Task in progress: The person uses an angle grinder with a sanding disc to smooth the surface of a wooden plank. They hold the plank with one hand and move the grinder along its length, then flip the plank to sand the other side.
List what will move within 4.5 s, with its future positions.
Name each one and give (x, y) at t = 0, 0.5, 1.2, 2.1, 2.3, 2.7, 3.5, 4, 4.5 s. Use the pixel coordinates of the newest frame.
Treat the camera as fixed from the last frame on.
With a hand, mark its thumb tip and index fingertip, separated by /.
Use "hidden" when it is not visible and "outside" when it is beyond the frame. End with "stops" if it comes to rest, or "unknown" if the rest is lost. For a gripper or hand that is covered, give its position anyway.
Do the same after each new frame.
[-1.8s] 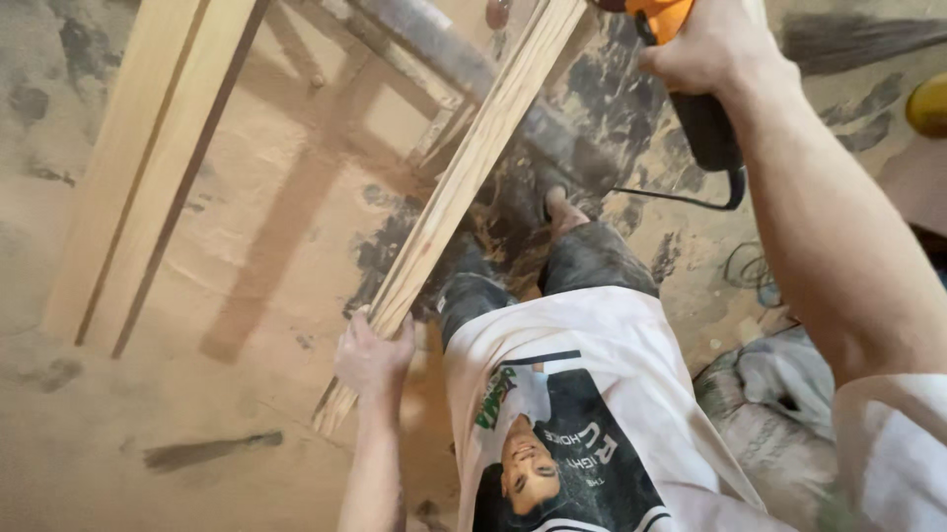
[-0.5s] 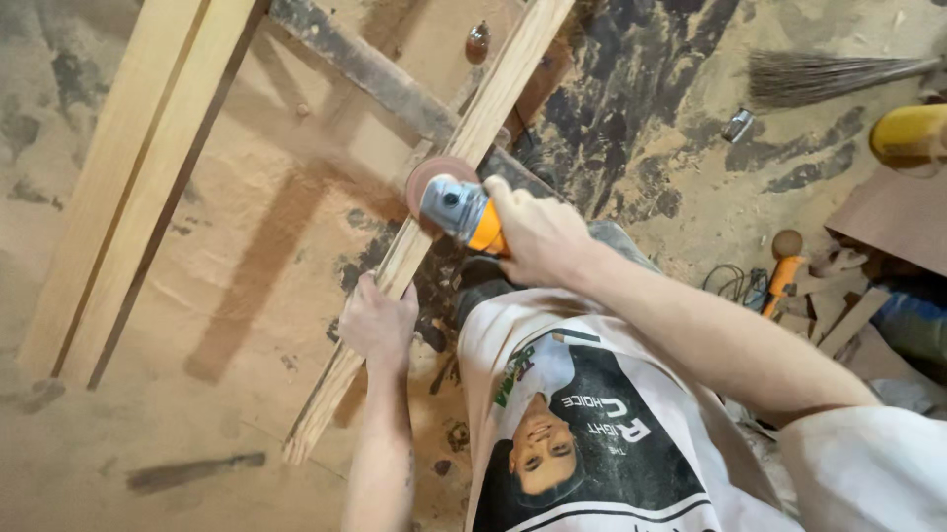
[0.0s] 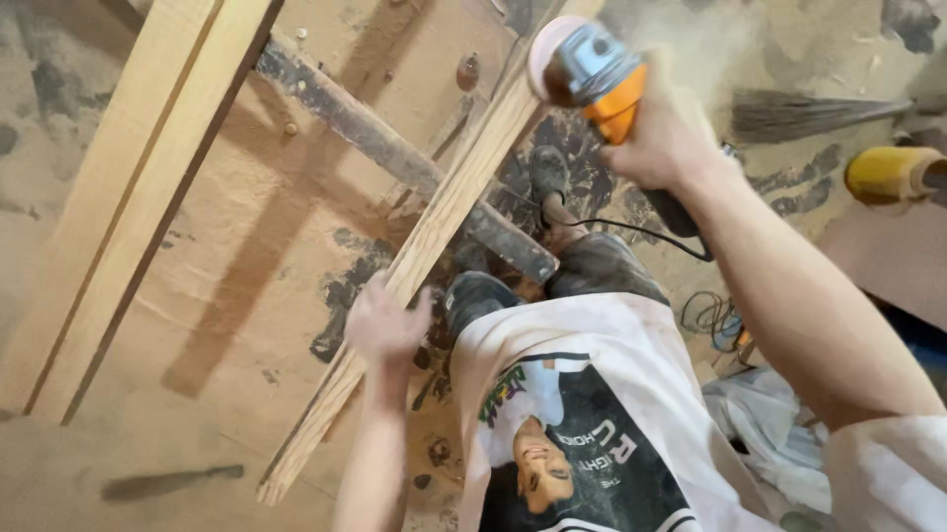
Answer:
orange and black angle grinder: (618, 106) outside (610, 63) (567, 158) (600, 118) (676, 15) outside (600, 37) (539, 129)
long pale wooden plank: (459, 192) (490, 167) (469, 174) (450, 222) (458, 206) (484, 142) (510, 115) (465, 135) (444, 162)
left hand: (424, 287)/(382, 274) (455, 247)/(423, 243) (461, 229)/(426, 217) (424, 279)/(393, 274) (428, 279)/(395, 273) (488, 186)/(448, 162) (468, 185)/(442, 177) (447, 182)/(416, 178) (444, 188)/(411, 178)
right hand: (619, 146)/(648, 63) (682, 21)/outside (612, 102)/(640, 5) (579, 199)/(588, 112) (605, 164)/(620, 72) (667, 59)/outside outside (601, 84)/outside (554, 165)/(564, 81)

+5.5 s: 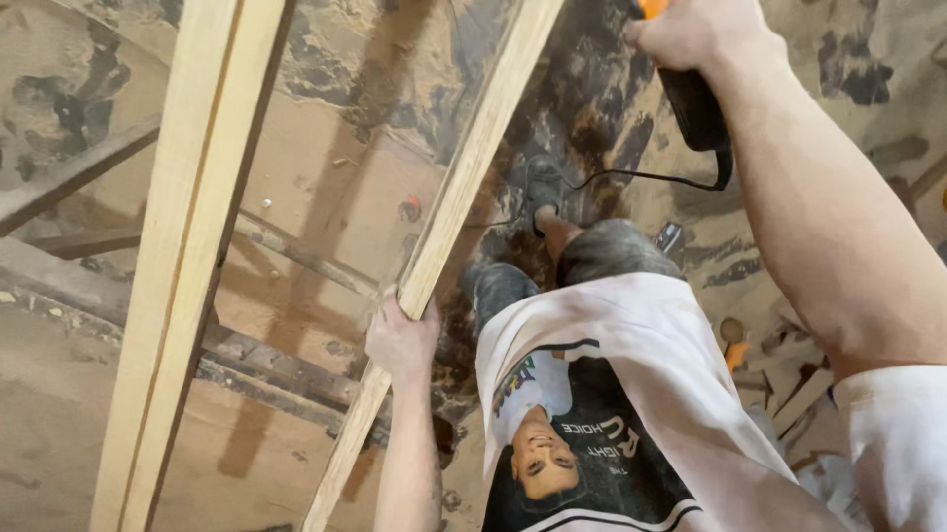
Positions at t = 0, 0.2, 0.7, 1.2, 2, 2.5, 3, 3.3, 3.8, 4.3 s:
orange and black angle grinder: (681, 77) (698, 72) (524, 161) (508, 223) outside outside (572, 102) (620, 55) outside outside
long pale wooden plank: (441, 236) (448, 232) (426, 253) (416, 267) (483, 188) (472, 199) (465, 186) (464, 186) (469, 172) (457, 180)
left hand: (425, 296)/(391, 287) (420, 298)/(389, 292) (422, 287)/(370, 275) (427, 291)/(357, 267) (493, 210)/(450, 202) (469, 223)/(439, 218) (465, 213)/(431, 210) (463, 210)/(431, 206) (469, 198)/(431, 192) (451, 197)/(420, 193)
right hand: (625, 26)/(656, 8) (651, 3)/(672, 5) (533, 196)/(546, 119) (529, 258)/(525, 188) outside outside (577, 160)/(590, 58) (609, 81)/outside outside outside

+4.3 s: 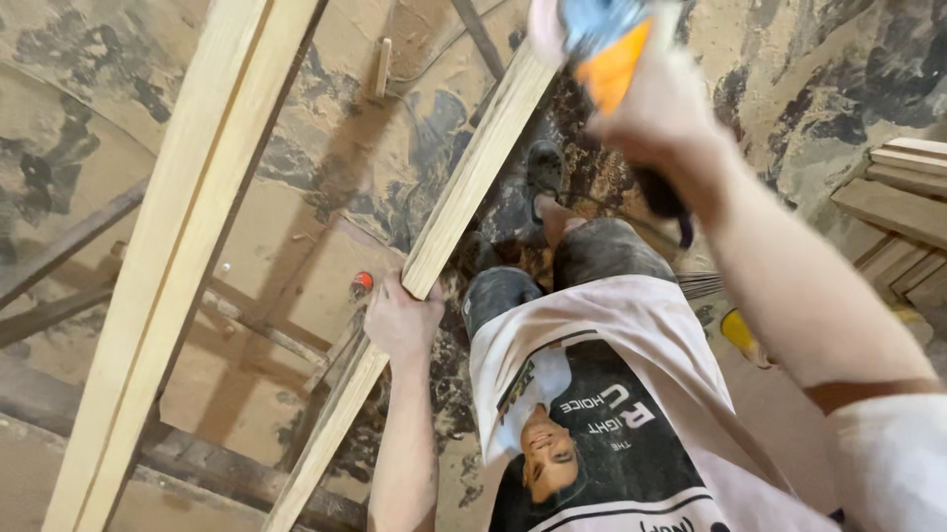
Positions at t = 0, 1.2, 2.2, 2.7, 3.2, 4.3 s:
orange and black angle grinder: (614, 71) (669, 7) (573, 103) outside outside (611, 73)
long pale wooden plank: (432, 259) (451, 220) (463, 193) (469, 175) (481, 157) (473, 171)
left hand: (427, 274)/(397, 271) (464, 245)/(418, 223) (457, 226)/(425, 217) (466, 217)/(425, 201) (493, 183)/(450, 168) (477, 198)/(444, 174)
right hand: (609, 115)/(665, 15) (652, 51)/outside (595, 134)/(593, 57) outside outside (631, 120)/(643, 37)

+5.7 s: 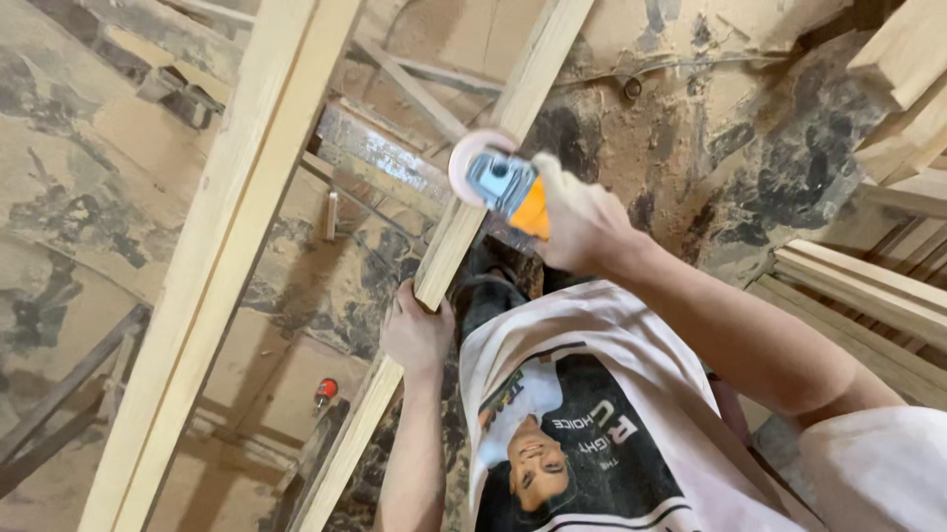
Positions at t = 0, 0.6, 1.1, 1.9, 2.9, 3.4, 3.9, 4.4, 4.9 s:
orange and black angle grinder: (528, 204) outside outside (764, 12) outside outside outside (613, 33) outside
long pale wooden plank: (441, 266) (504, 199) (504, 190) (492, 208) (520, 175) (528, 146) (513, 155) (469, 153) (599, 169)
left hand: (435, 291)/(409, 277) (468, 296)/(444, 280) (490, 286)/(453, 267) (485, 260)/(456, 240) (508, 207)/(486, 194) (514, 199)/(485, 194) (501, 201)/(479, 197) (482, 262)/(464, 262) (562, 265)/(551, 249)
right hand: (545, 234)/(540, 164) (705, 14)/outside outside (733, 53)/outside (695, 15)/outside outside outside (630, 78)/outside outside

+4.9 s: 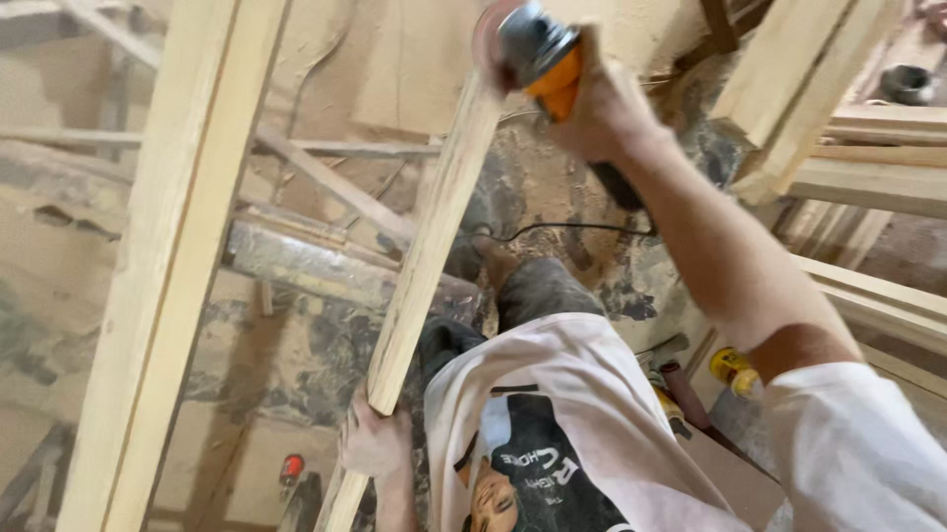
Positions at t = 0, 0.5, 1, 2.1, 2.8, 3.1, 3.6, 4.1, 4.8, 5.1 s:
orange and black angle grinder: (556, 81) (542, 160) (488, 258) (537, 107) (398, 336) (405, 332) (434, 189) (345, 281) (394, 345) (375, 451)
long pale wooden plank: (414, 296) (406, 337) (399, 346) (419, 331) (350, 430) (348, 414) (342, 362) (302, 356) (345, 433) (331, 476)
left hand: (383, 394)/(367, 383) (381, 407)/(360, 397) (387, 397)/(362, 389) (407, 393)/(382, 379) (367, 489)/(299, 506) (341, 502)/(310, 519) (330, 493)/(305, 517) (327, 459)/(297, 475) (336, 527)/outside outside
right hand: (546, 117)/(573, 20) (543, 185)/(559, 123) (516, 276)/(494, 220) (534, 136)/(540, 77) (422, 344)/(378, 294) (428, 349)/(381, 292) (422, 210)/(429, 139) (368, 317)/(350, 237) (407, 364)/(383, 308) (398, 441)/(362, 394)

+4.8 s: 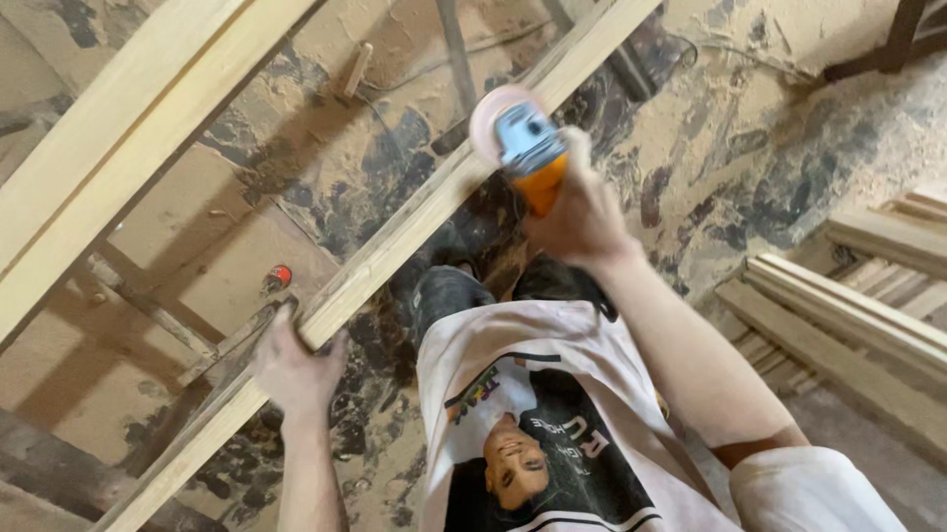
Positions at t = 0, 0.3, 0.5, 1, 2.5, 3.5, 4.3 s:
orange and black angle grinder: (540, 177) (444, 270) (499, 217) (558, 123) (598, 124) (631, 165) (615, 198)
long pale wooden plank: (392, 248) (355, 282) (350, 292) (350, 287) (382, 247) (333, 227) (285, 205)
left hand: (345, 326)/(290, 302) (320, 333)/(280, 329) (320, 347)/(291, 341) (319, 342)/(289, 337) (299, 326)/(264, 330) (245, 357)/(197, 327) (297, 247)/(248, 175)
right hand: (534, 204)/(561, 134) (472, 272)/(457, 213) (489, 253)/(483, 175) (545, 155)/(572, 73) (575, 146)/(624, 79) (607, 167)/(652, 140) (592, 192)/(640, 178)

